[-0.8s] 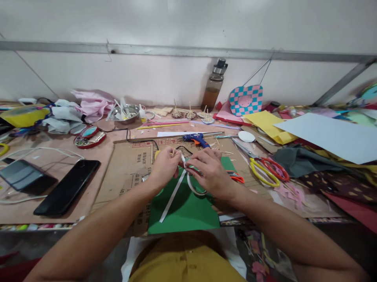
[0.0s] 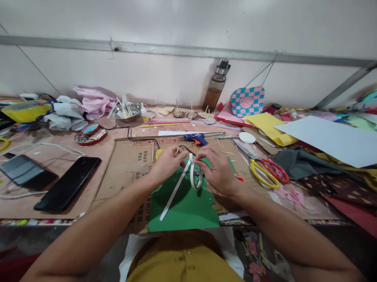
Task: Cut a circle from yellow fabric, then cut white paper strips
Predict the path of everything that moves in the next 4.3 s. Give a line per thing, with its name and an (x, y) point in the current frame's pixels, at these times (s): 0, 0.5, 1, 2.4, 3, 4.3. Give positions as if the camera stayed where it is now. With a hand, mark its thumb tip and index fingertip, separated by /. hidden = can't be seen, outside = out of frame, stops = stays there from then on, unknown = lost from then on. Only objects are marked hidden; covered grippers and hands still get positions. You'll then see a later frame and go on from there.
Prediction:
left hand: (187, 152)/(184, 158) (190, 156)/(198, 149) (191, 160)/(195, 159) (193, 161)/(186, 159) (199, 172)/(190, 170) (199, 177)/(191, 174)
right hand: (195, 159)/(195, 164) (197, 155)/(198, 160) (196, 156)/(197, 160) (197, 160)/(195, 152) (192, 159)/(196, 161) (202, 152)/(206, 156)

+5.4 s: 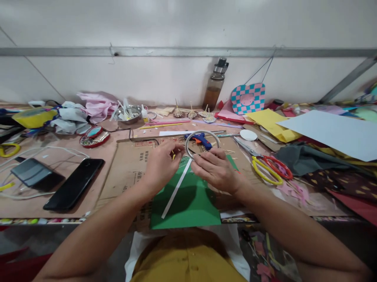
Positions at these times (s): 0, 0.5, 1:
thin roll of white tape: (201, 146) (187, 173) (197, 164)
left hand: (182, 152)/(185, 152) (187, 153)/(188, 154) (193, 152)/(188, 151)
right hand: (195, 166)/(188, 170) (191, 160)/(189, 142) (199, 156)/(191, 156)

